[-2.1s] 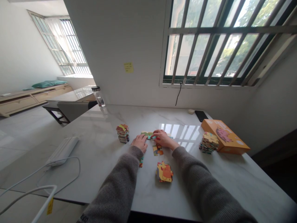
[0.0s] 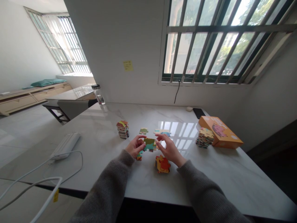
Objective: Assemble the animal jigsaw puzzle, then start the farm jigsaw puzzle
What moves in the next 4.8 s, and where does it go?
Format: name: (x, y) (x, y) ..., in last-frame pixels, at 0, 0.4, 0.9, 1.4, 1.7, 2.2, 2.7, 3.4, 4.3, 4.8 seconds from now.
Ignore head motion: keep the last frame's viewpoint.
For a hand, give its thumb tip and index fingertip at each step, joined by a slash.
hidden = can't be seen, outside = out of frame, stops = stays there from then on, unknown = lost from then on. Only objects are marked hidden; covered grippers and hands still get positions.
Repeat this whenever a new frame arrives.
teal and green puzzle piece: (149, 145) (154, 146) (151, 142) (149, 146) (148, 149) (145, 154) (144, 154) (148, 155) stops
joined teal, grey and orange puzzle section: (139, 155) (139, 155) (139, 155) (139, 155) (139, 155) (139, 155) (139, 155) (139, 155) (139, 155) (140, 147)
orange and blue puzzle piece: (156, 147) hidden hidden hidden hidden hidden hidden (155, 144) (164, 144) (165, 144)
left hand: (147, 145)/(146, 138) (151, 147)/(152, 138) (149, 142)/(146, 133) (148, 141)/(148, 139) (136, 149)/(140, 148) (138, 158)/(140, 156) (140, 160)/(141, 155) (142, 164)/(147, 158) (143, 156)/(145, 145) (147, 156)/(149, 148)
right hand: (158, 142)/(155, 135) (159, 138)/(155, 136) (155, 142)/(155, 138) (151, 152)/(149, 145) (149, 154)/(148, 146) (145, 159)/(145, 153) (147, 156)/(146, 153) (158, 148)/(154, 144) (166, 148)/(163, 140) (166, 148)/(163, 141)

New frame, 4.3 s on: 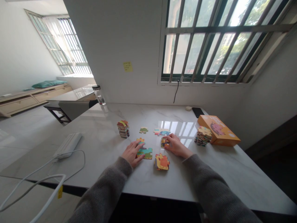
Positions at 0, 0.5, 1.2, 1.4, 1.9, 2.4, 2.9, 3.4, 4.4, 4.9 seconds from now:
teal and green puzzle piece: (147, 154) (148, 153) (145, 163) (147, 165) stops
joined teal, grey and orange puzzle section: (140, 146) (140, 145) (137, 152) stops
yellow puzzle piece with orange-red patch: (162, 160) (162, 160) (162, 160) (162, 160) (163, 162) (160, 142) (162, 148) (165, 149) hidden hidden
left hand: (143, 155)/(145, 144) (147, 155)/(149, 147) (142, 164)/(143, 156) (149, 166)/(152, 157) (156, 171)/(160, 160) (160, 148)/(159, 139) (159, 153)/(160, 147) (159, 152)/(159, 142) (157, 150)/(159, 150) (162, 165)/(164, 152)
right hand: (165, 147)/(163, 139) (165, 147)/(163, 140) (165, 147)/(163, 141) (165, 147)/(163, 141) (166, 147)/(163, 140) (164, 140)/(160, 136) (164, 141)/(160, 138) (165, 155)/(164, 144) (170, 171)/(166, 163) (167, 164)/(165, 156)

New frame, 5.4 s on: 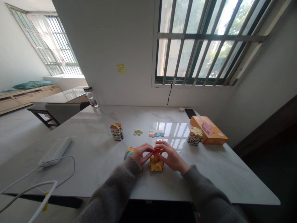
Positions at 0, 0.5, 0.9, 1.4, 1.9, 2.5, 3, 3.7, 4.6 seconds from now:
red and yellow striped puzzle piece: (156, 153) (149, 142) stops
yellow puzzle piece with green patch: (156, 164) (156, 164) (156, 164) (156, 162) (156, 161) (151, 152) (149, 149) (152, 156) (148, 166)
short stack of puzzle pieces: (156, 168) (156, 168) (156, 168) (156, 168) (156, 168) (157, 162) (161, 152) (160, 144) (160, 147)
red, yellow and cream puzzle piece: hidden hidden hidden hidden hidden (157, 159) (161, 149) (160, 142) (160, 144)
left hand: (154, 153)/(155, 153) (145, 139)/(147, 138) (145, 141)/(148, 141) (151, 151)/(153, 149) (153, 171)/(155, 157) (149, 159)/(148, 152) (147, 155)/(146, 150) (150, 163)/(150, 156) (136, 169)/(141, 168)
right hand: (158, 154)/(155, 150) (158, 161)/(155, 158) (155, 171)/(153, 160) (156, 172)/(153, 159) (158, 171)/(155, 155) (158, 170)/(155, 147) (163, 158)/(158, 145) (162, 149)/(159, 137) (151, 174)/(147, 166)

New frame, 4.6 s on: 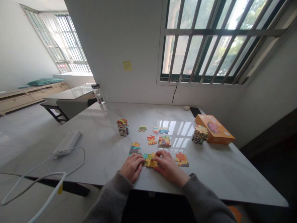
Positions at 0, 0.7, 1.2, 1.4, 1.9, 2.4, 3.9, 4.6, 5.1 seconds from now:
yellow puzzle piece with orange-red patch: (182, 159) (182, 159) (182, 159) (182, 159) (182, 159) (182, 159) (182, 159) (183, 167) (182, 167)
yellow puzzle piece with green patch: (152, 160) (151, 160) (154, 161) (159, 162) (164, 160) stops
red, yellow and cream puzzle piece: (164, 140) (164, 140) (164, 140) (164, 140) (164, 140) (163, 141) (178, 143) (180, 155) (179, 154)
left hand: (141, 163)/(146, 162) (142, 165)/(147, 161) (143, 164)/(146, 163) (142, 164)/(145, 163) (142, 165)/(146, 162) (151, 146)/(153, 141) (156, 144)/(156, 145) (179, 182)/(182, 174) (178, 180)/(182, 174)
right hand: (155, 168)/(151, 161) (155, 166)/(150, 162) (156, 168)/(152, 161) (162, 168)/(157, 163) (167, 144)/(165, 141) (164, 146)/(163, 140) (181, 149)/(178, 143) (184, 161)/(179, 155) (184, 160)/(175, 155)

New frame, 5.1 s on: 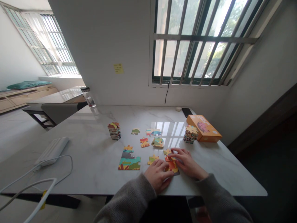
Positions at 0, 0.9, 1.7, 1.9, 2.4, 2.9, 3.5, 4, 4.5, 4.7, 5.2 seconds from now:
green and yellow puzzle piece: (158, 141) (158, 141) (157, 142) (157, 142) (148, 149) (148, 157) (142, 163) (143, 163) stops
left hand: (171, 180)/(174, 175) (170, 180)/(173, 174) (145, 150)/(147, 151) (147, 151)/(150, 151) (147, 147)/(147, 144) (138, 149)/(141, 147) (135, 162)/(139, 163) (140, 167)/(143, 166) (141, 168)/(142, 166) (141, 168)/(143, 166) (139, 172)/(144, 166)
right hand: (177, 160)/(168, 156) (172, 163)/(167, 157) (160, 147)/(158, 143) (160, 147)/(158, 139) (153, 156)/(148, 147) (153, 164)/(149, 157) (150, 171)/(145, 165) (149, 171)/(142, 162) (158, 170)/(152, 156) (159, 169)/(154, 156) (160, 170)/(154, 159)

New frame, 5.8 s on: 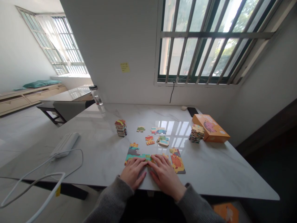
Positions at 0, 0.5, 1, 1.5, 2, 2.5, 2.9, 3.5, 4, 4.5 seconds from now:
yellow puzzle piece with green patch: (163, 159) (162, 161) (160, 163) (160, 163) (163, 167) (160, 164) stops
left hand: (144, 171)/(149, 164) (150, 166)/(154, 159) (148, 168)/(152, 161) (149, 168)/(152, 161) (149, 169)/(152, 162) (149, 168)/(153, 162) (150, 168)/(155, 164) (149, 168)/(154, 164) (149, 168)/(154, 164) (148, 157)/(152, 151)
right hand: (152, 171)/(147, 162) (162, 163)/(158, 156) (161, 163)/(156, 159) (161, 164)/(155, 159) (171, 172)/(161, 160) (165, 170)/(157, 163) (164, 170)/(155, 162) (182, 171)/(176, 160) (182, 171)/(175, 162) (184, 165)/(182, 155)

